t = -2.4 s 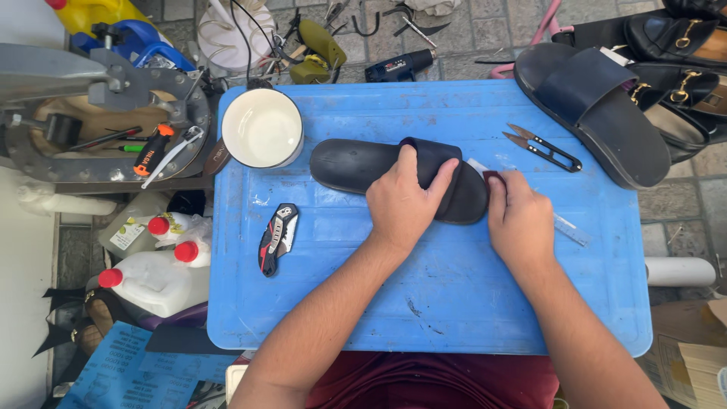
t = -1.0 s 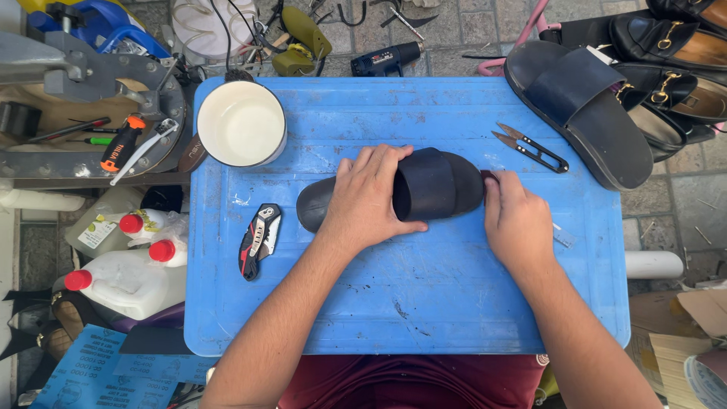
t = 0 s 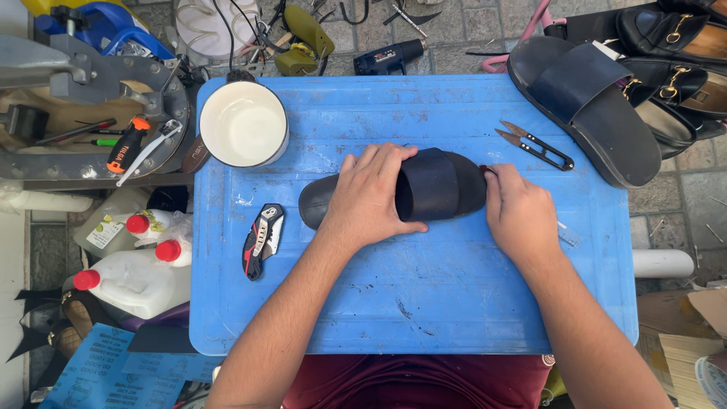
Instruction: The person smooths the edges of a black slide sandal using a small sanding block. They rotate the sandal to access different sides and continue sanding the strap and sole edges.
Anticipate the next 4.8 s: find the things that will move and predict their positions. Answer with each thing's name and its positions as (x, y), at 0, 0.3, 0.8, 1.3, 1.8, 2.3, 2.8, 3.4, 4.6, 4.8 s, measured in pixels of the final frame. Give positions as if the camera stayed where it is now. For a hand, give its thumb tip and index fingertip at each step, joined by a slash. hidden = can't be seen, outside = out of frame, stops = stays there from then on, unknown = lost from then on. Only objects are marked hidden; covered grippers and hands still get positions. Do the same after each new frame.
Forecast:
black slide sandal: (394, 191) (395, 191) (396, 192) (396, 192) (396, 191) (397, 191) (401, 203) stops
small reddish-brown sanding block: (485, 170) (490, 177) (487, 169) (483, 167) (477, 159) (479, 165) (489, 196) (488, 202) (486, 199) (480, 195)
left hand: (423, 235)/(415, 151) (424, 234)/(414, 148) (423, 236)/(415, 150) (423, 238)/(419, 149) (419, 239)/(422, 152) (420, 239)/(423, 154) (416, 251)/(432, 168) (414, 256)/(437, 176) stops
right hand: (488, 176)/(492, 172) (493, 184)/(495, 180) (490, 175)/(492, 171) (488, 170)/(488, 164) (481, 161)/(481, 159) (485, 167)/(485, 162) (494, 200)/(493, 196) (492, 204)/(488, 201) (489, 204)/(486, 199) (482, 201)/(483, 197)

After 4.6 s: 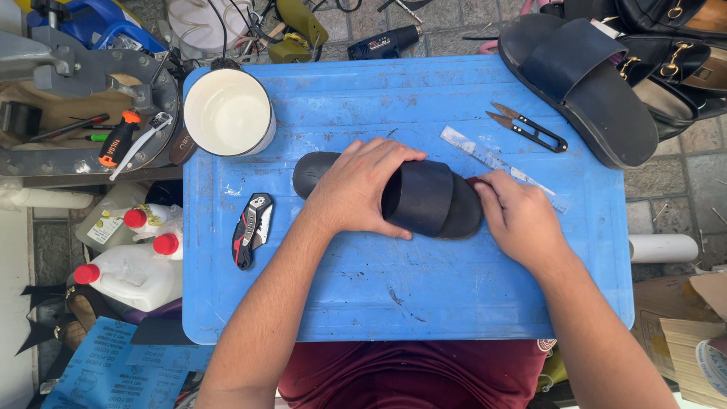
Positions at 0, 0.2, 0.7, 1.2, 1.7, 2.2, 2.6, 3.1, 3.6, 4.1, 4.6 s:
black slide sandal: (390, 194) (386, 194) (389, 194) (389, 193) (389, 192) (386, 192) (386, 191) (388, 189) (385, 190) (397, 176) (398, 173)
small reddish-brown sanding block: (475, 183) (469, 179) (476, 187) (480, 193) (483, 199) (479, 206) (517, 207) (480, 176) (500, 211) (502, 195) (500, 198)
left hand: (405, 241)/(423, 158) (404, 244)/(421, 160) (407, 240)/(422, 156) (406, 240)/(422, 155) (407, 239)/(421, 155) (405, 241)/(421, 157) (401, 241)/(424, 157) (402, 239)/(423, 155) (401, 240)/(424, 155) (401, 225)/(441, 144) (405, 229)/(436, 129)
right hand: (478, 187)/(475, 182) (471, 185)/(473, 181) (482, 192)/(482, 186) (483, 201)/(485, 193) (485, 208)/(488, 200) (485, 215)/(485, 203) (518, 203)/(507, 213) (481, 174)/(492, 178) (507, 204)/(507, 207) (502, 197)/(500, 182) (497, 198)/(497, 186)

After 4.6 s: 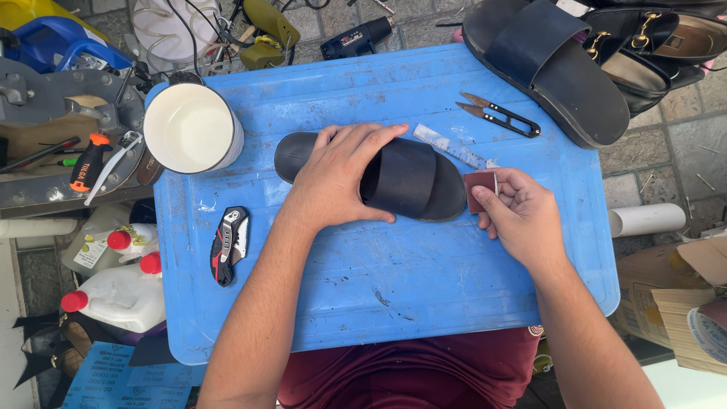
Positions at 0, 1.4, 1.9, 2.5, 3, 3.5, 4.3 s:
black slide sandal: (373, 175) (374, 134) stops
small reddish-brown sanding block: (480, 190) (460, 170) (455, 176) (458, 180) (460, 171) (461, 182) (455, 196)
left hand: (387, 230)/(406, 127) (408, 194)/(384, 126) (405, 190)/(381, 125) (398, 220)/(382, 128) (395, 219)/(389, 114) (398, 216)/(391, 117) (398, 213)/(384, 119)
right hand: (477, 190)/(477, 177) (455, 167)/(456, 162) (449, 174)/(452, 163) (451, 175)/(457, 169) (453, 172)/(455, 161) (454, 180)/(457, 171) (453, 193)/(465, 188)

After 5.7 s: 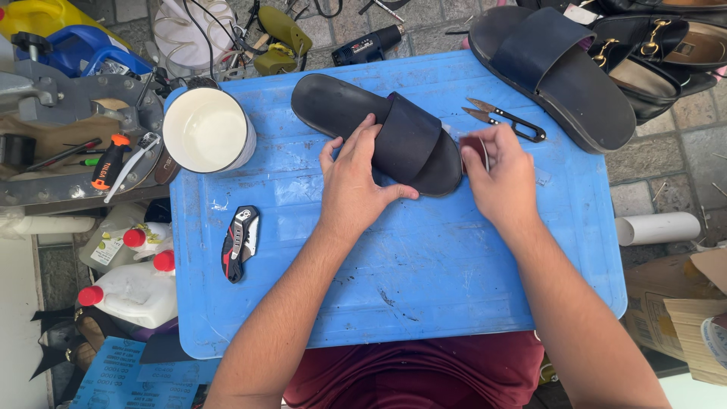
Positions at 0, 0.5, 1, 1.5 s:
black slide sandal: (378, 134) (373, 147) (375, 149) (375, 152)
small reddish-brown sanding block: (473, 151) (483, 161) (484, 139) (484, 139)
left hand: (419, 203)/(381, 125) (426, 193)/(381, 141) (403, 197)/(370, 93) (405, 197)/(371, 106)
right hand: (466, 147)/(472, 141) (476, 159)/(487, 148) (478, 141)/(482, 130) (479, 140)/(485, 133)

